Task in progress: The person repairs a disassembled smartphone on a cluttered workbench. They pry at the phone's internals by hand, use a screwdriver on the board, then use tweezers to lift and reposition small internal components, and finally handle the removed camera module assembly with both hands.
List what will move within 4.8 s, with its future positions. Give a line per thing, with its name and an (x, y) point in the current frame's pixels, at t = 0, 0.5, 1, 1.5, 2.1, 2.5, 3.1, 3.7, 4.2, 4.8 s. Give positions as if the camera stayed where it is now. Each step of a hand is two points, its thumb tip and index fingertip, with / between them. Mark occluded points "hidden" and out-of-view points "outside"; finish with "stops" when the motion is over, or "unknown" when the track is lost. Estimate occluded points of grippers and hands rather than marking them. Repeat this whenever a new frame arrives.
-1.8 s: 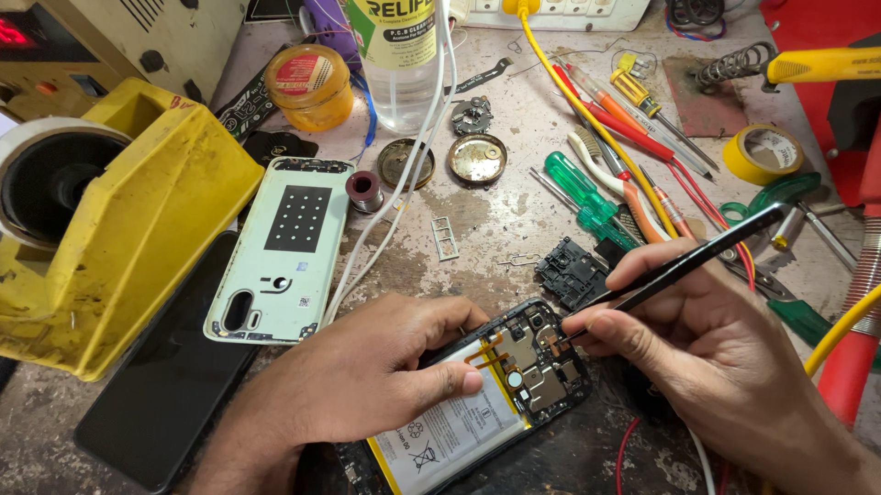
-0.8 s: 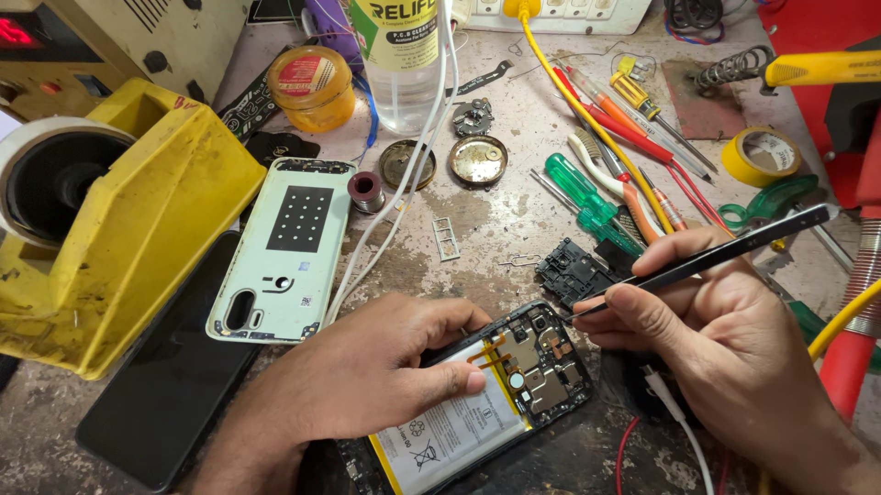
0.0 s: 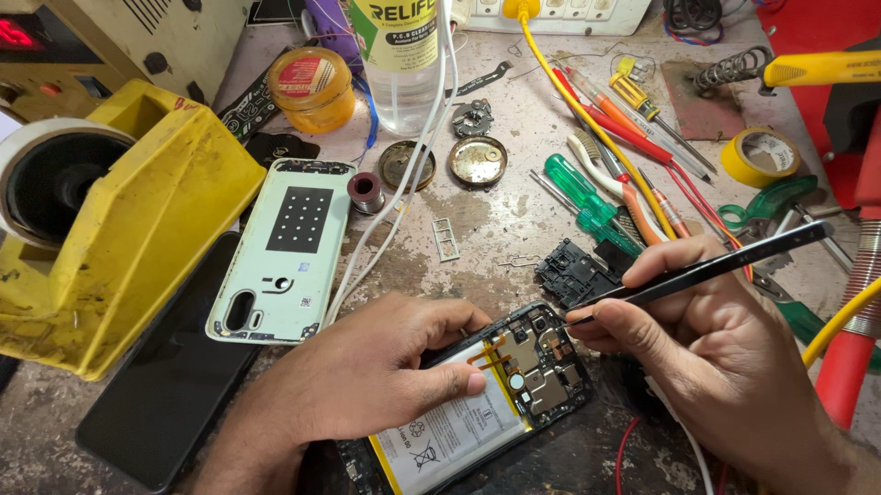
opened smartphone with exposed battery: (474, 400) (475, 400) (499, 381) (500, 384) (505, 388) (511, 386) (510, 387) (509, 386) (502, 390) (500, 390)
black metal tweezers: (699, 272) (700, 372) (682, 394) (686, 347) (734, 245) (734, 232) (618, 323) (654, 319) (645, 313) (636, 356)
left hand: (480, 384)/(497, 342) (477, 385)/(490, 343) (505, 363)/(499, 331) (505, 373)/(503, 324) (509, 392)/(520, 332) (517, 389)/(522, 333) (513, 390)/(508, 335) (509, 390)/(507, 333) stops
right hand: (616, 316)/(630, 283) (603, 380)/(605, 344) (575, 384)/(600, 354) (592, 353)/(608, 312) (705, 260)/(682, 275) (668, 269)/(661, 260) (568, 363)/(531, 323) (606, 333)/(589, 330) (606, 329)/(592, 328) (593, 377)/(564, 362)

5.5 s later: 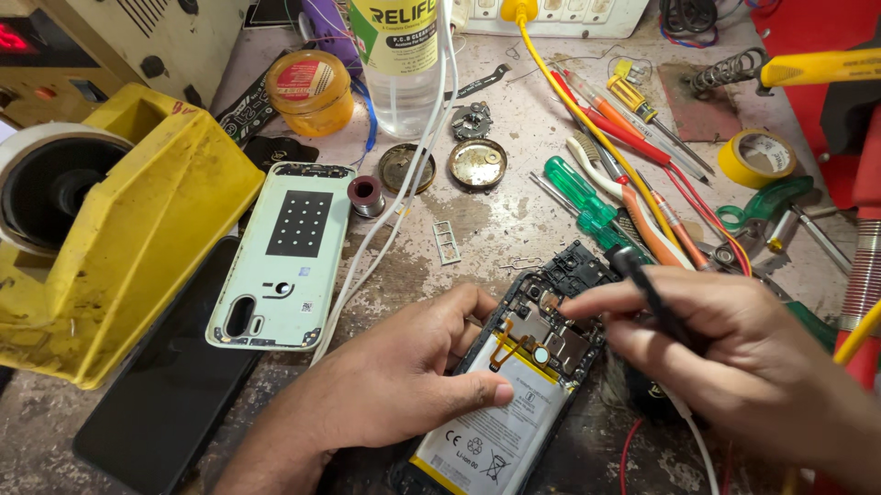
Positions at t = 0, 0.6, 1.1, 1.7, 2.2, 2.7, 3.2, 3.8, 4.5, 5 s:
opened smartphone with exposed battery: (502, 393) (503, 392) (503, 392) (506, 400) (503, 404) (501, 410) stops
black metal tweezers: (669, 320) (599, 401) (649, 329) (644, 341) (671, 327) (661, 340) (675, 360) (664, 360) (663, 362) (678, 364)
left hand: (510, 395)/(509, 339) (507, 349)/(486, 339) (501, 356)/(498, 335) (505, 375)/(509, 348) (514, 380)/(520, 354) (506, 381)/(513, 358) (516, 377)/(522, 359) (529, 370)/(509, 347) (526, 373)/(508, 347) (525, 357)/(509, 346)
right hand: (622, 342)/(589, 313) (611, 435)/(547, 390) (643, 366)/(617, 343) (617, 373)/(610, 349) (636, 360)/(607, 341) (637, 367)/(603, 326) (653, 399)/(642, 357) (634, 388)/(609, 335) (629, 387)/(614, 353) (648, 401)/(664, 365)

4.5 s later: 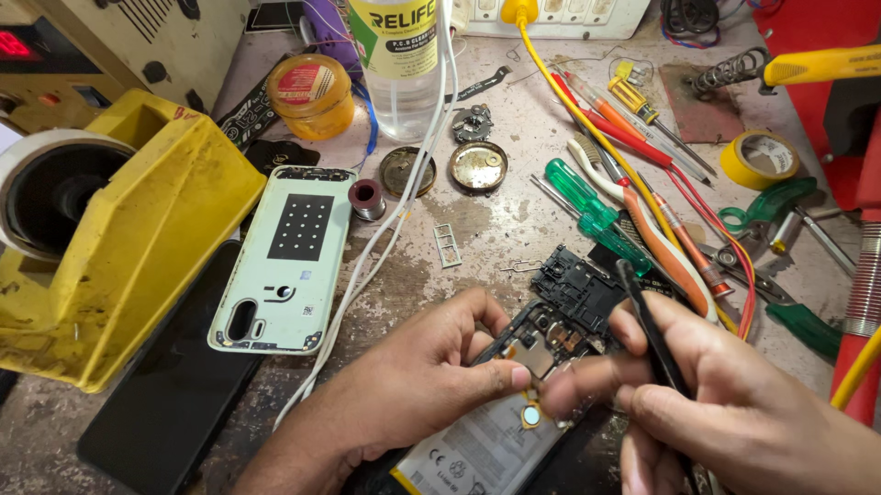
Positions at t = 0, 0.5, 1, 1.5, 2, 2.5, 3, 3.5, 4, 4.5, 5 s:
black metal tweezers: (665, 364) (680, 366) (682, 440) (685, 428) (750, 359) (701, 323) (719, 293) (697, 288) (698, 354) (683, 366) (686, 373)
left hand: (528, 375)/(509, 349) (526, 360)/(510, 348) (536, 359)/(515, 341) (523, 382)/(508, 347) (526, 388)/(517, 359) (517, 394)/(519, 357) stops
right hand: (631, 389)/(616, 355) (650, 403)/(666, 367) (664, 388)/(617, 421) (667, 369)/(592, 416) (707, 400)/(714, 375) (707, 370)/(659, 278) (700, 316)/(716, 270) (652, 362)/(678, 278) (640, 383)/(687, 324) (625, 401)/(665, 345) (608, 405)/(654, 350)

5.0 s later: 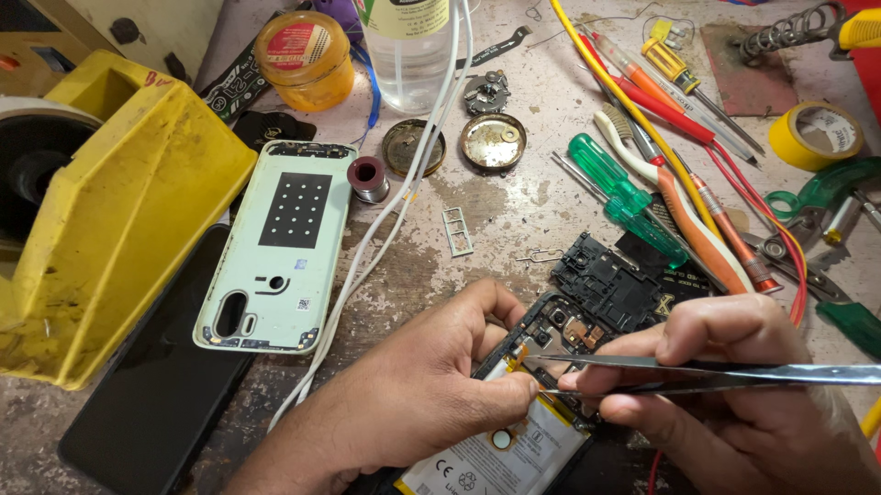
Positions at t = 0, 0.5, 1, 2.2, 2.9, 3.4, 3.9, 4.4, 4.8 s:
black metal tweezers: (716, 374) (738, 375) (750, 347) (761, 252) (761, 273) (783, 292) (794, 241) (781, 270) (769, 261)
left hand: (529, 394)/(532, 346) (529, 388)/(531, 345) (528, 394)/(536, 348) (532, 388)/(536, 344) (541, 421)/(556, 341) (546, 418)/(558, 345) (531, 413)/(552, 347) (530, 407)/(553, 344) (530, 405)/(552, 343)
right hand: (627, 404)/(681, 348) (648, 408)/(708, 355) (662, 372)/(719, 327) (738, 271)/(739, 237) (685, 314)/(724, 261) (736, 295)/(746, 277) (711, 304)/(732, 245) (692, 347)/(709, 276) (691, 338)/(707, 267)

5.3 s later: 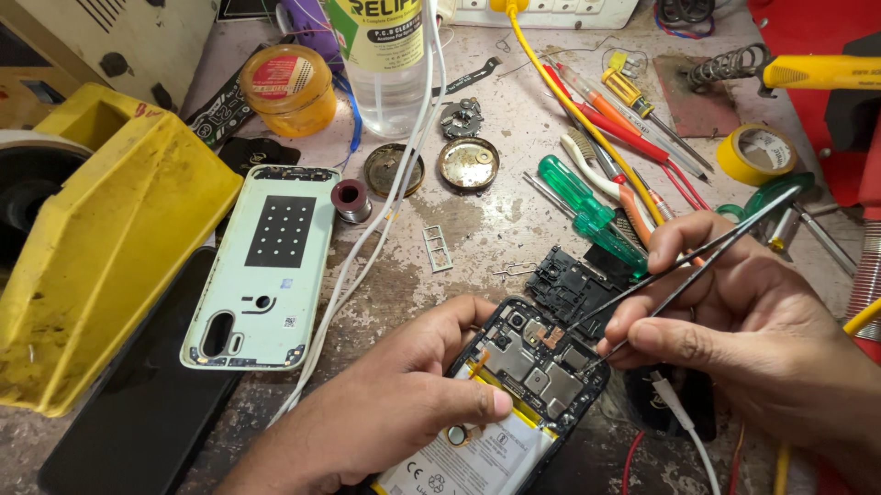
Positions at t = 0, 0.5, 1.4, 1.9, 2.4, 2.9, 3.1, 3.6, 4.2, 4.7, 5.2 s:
opened smartphone with exposed battery: (489, 412) (484, 415) (480, 415) (484, 417) (488, 419) (492, 419) (488, 414) (519, 379) (528, 404) (506, 424) (513, 423)
black metal tweezers: (695, 265) (690, 270) (672, 282) (676, 274) (676, 273) (701, 256) (724, 247) (684, 276) (720, 276) (698, 240) (727, 272)
left hand: (508, 407)/(528, 346) (504, 409)/(528, 346) (500, 406)/(527, 344) (504, 413)/(532, 347) (511, 415)/(539, 348) (516, 413)/(540, 339) (512, 404)/(536, 333) (539, 399)/(540, 294) (534, 421)/(549, 330) (536, 424)/(566, 330) (530, 429)/(578, 358)
right hand: (658, 325)/(662, 270) (651, 324)/(661, 280) (649, 319)/(641, 290) (649, 318)/(642, 284) (655, 318)/(646, 287) (666, 325)/(658, 265) (694, 303)/(691, 247) (683, 276)/(659, 286) (690, 305)/(673, 274) (652, 279)/(650, 237) (653, 303)/(704, 250)

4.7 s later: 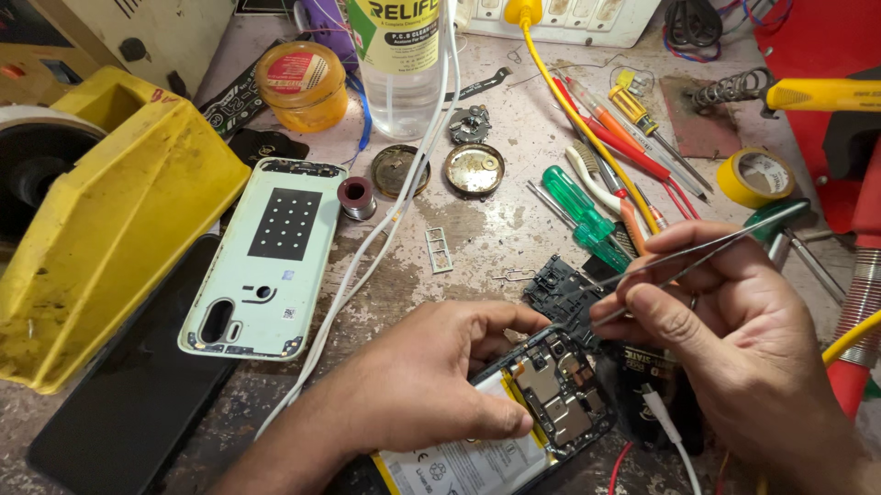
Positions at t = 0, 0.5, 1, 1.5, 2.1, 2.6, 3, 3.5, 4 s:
black metal tweezers: (695, 257) (722, 291) (719, 326) (719, 278) (714, 291) (712, 317) (709, 349) (710, 288) (723, 293)
left hand: (526, 430)/(561, 339) (520, 436)/(570, 368) (524, 438)/(577, 362) (517, 438)/(579, 373) (521, 440)/(579, 381) (517, 437)/(576, 378) (521, 440)/(571, 379) (517, 440)/(573, 384) (514, 445)/(571, 375)
right hand: (648, 294)/(648, 252) (648, 317)/(700, 267) (642, 338)/(701, 296) (649, 319)/(686, 264) (645, 330)/(679, 275) (638, 346)/(679, 298) (625, 361)/(673, 319) (639, 332)/(672, 278) (691, 317)/(712, 275)

